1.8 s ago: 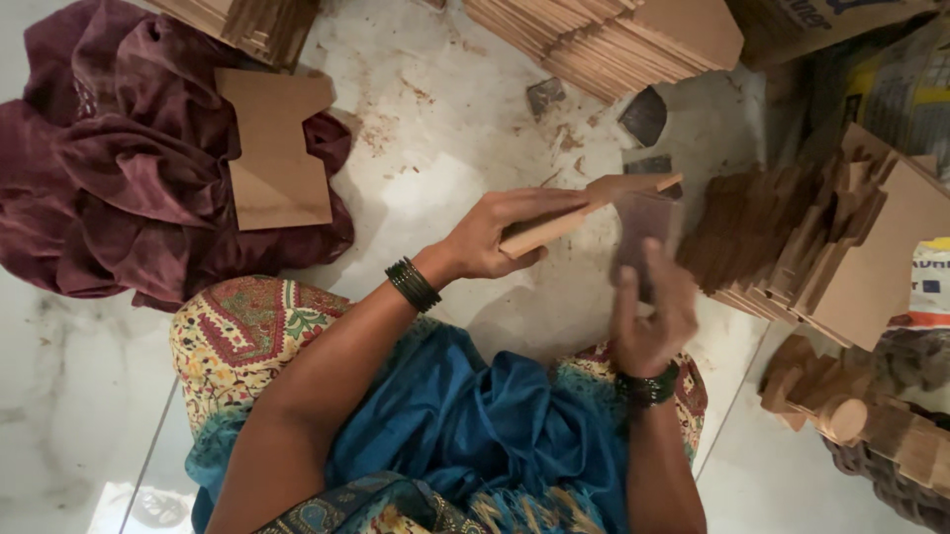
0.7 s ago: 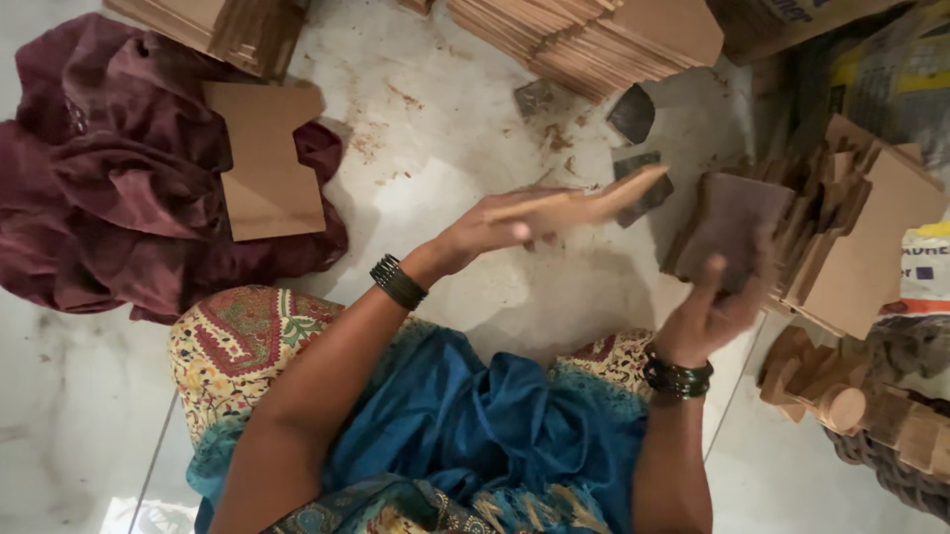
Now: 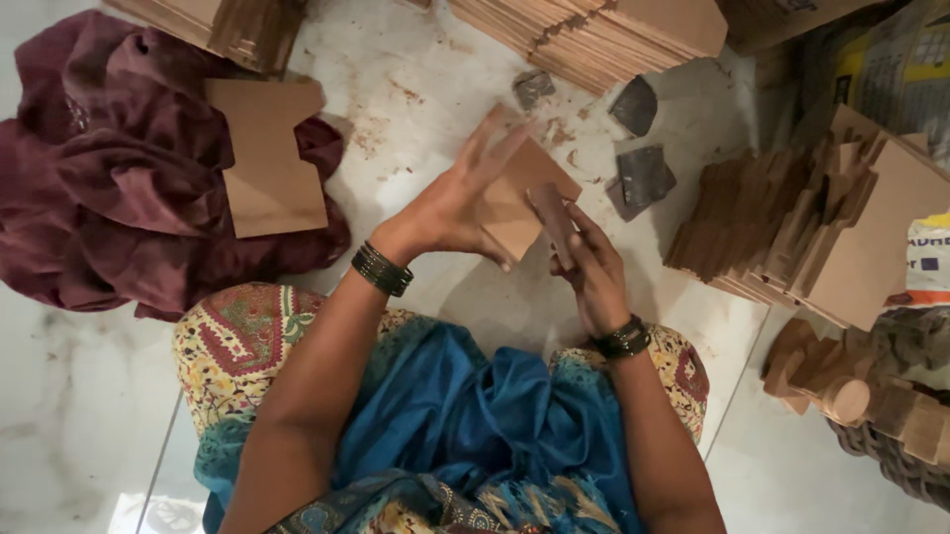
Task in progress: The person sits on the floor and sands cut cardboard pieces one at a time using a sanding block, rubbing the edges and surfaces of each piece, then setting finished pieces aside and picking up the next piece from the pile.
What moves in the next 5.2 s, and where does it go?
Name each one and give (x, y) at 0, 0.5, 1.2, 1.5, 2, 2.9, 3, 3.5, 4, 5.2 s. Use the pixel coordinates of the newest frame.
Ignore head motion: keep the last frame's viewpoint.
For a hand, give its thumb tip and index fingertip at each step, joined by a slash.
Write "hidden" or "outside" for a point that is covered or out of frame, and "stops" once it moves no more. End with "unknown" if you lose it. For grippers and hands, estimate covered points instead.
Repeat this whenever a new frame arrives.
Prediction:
notched brown cardboard piece: (520, 185) (528, 169) (550, 179) (585, 205) (574, 206) (590, 209) (605, 231) (585, 235) (580, 231) (563, 163)
purple-brown sanding block: (554, 223) (520, 237) (536, 237) (558, 240) (560, 243) (551, 240) (570, 242) (573, 235) (556, 247) (601, 218)
left hand: (507, 274)/(524, 125) (513, 166)/(508, 137) (513, 167)/(565, 186) (550, 230)/(582, 217) (525, 224)/(565, 207) (525, 214)/(577, 206) (550, 244)/(584, 217) (539, 231)/(573, 261) (548, 265)/(585, 228) (518, 173)/(567, 162)
right hand: (574, 239)/(570, 209) (528, 253)/(529, 223) (527, 263)/(555, 214) (547, 265)/(581, 217) (561, 275)/(585, 224) (545, 275)/(573, 231) (555, 269)/(586, 224) (575, 265)/(598, 220) (566, 274)/(578, 230) (598, 257)/(605, 217)

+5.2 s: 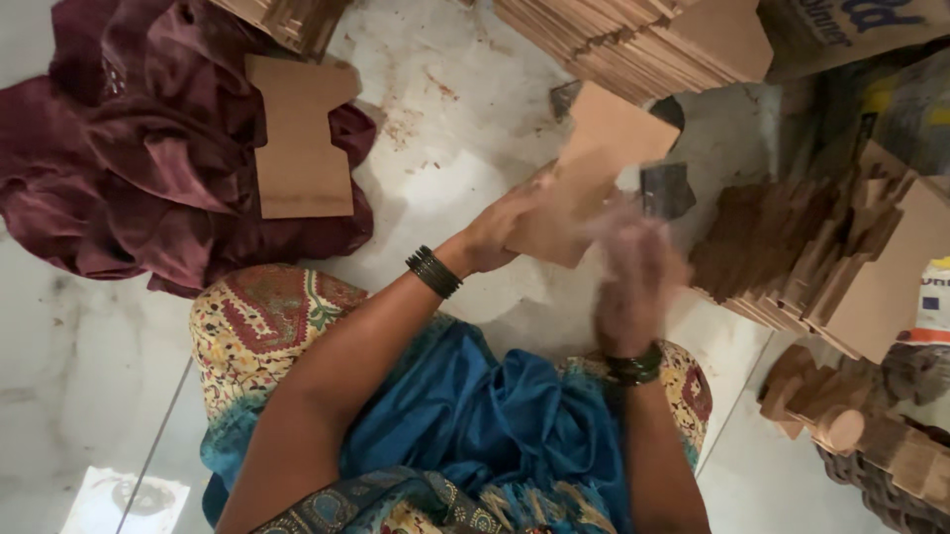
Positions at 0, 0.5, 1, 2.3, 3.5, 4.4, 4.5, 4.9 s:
notched brown cardboard piece: (591, 172) (573, 139) (542, 135) (551, 201) (567, 243) (589, 225) (586, 222) (583, 214)
purple-brown sanding block: (620, 230) (559, 229) (538, 243) (618, 230) (613, 233) (671, 226) (636, 219) (631, 226)
left hand: (546, 178)/(594, 171) (518, 147)/(556, 142) (504, 144)/(511, 109) (536, 173)/(595, 183) (571, 259)/(606, 236) (565, 259)/(613, 197) (555, 255)/(613, 192) (538, 241)/(600, 184)
right hand: (614, 269)/(625, 229) (562, 268)/(570, 238) (538, 272)/(540, 256) (605, 266)/(640, 222) (612, 261)/(633, 229) (659, 262)/(669, 220) (642, 262)/(650, 222) (635, 265)/(645, 226)

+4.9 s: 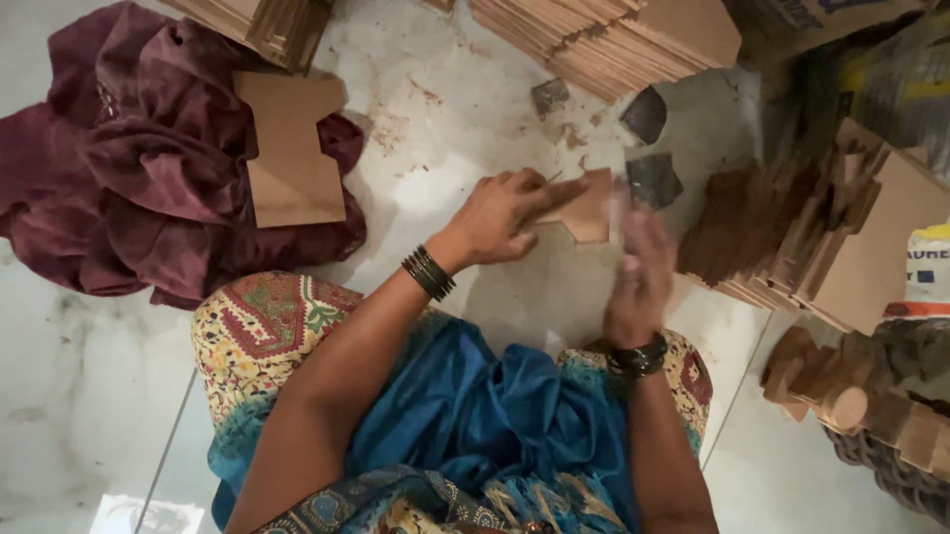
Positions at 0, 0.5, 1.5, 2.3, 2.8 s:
notched brown cardboard piece: (572, 208) (554, 185) (545, 185) (520, 163) (510, 150)
purple-brown sanding block: (619, 217) (599, 215) (587, 196) (517, 234) (561, 219)
left hand: (530, 237)/(586, 177) (516, 219)/(547, 146) (508, 197)/(551, 140) (497, 140)/(564, 145) (480, 129)/(542, 106)
right hand: (626, 255)/(633, 216) (614, 252)/(619, 220) (598, 239)/(603, 206) (525, 267)/(520, 237) (547, 258)/(561, 218)

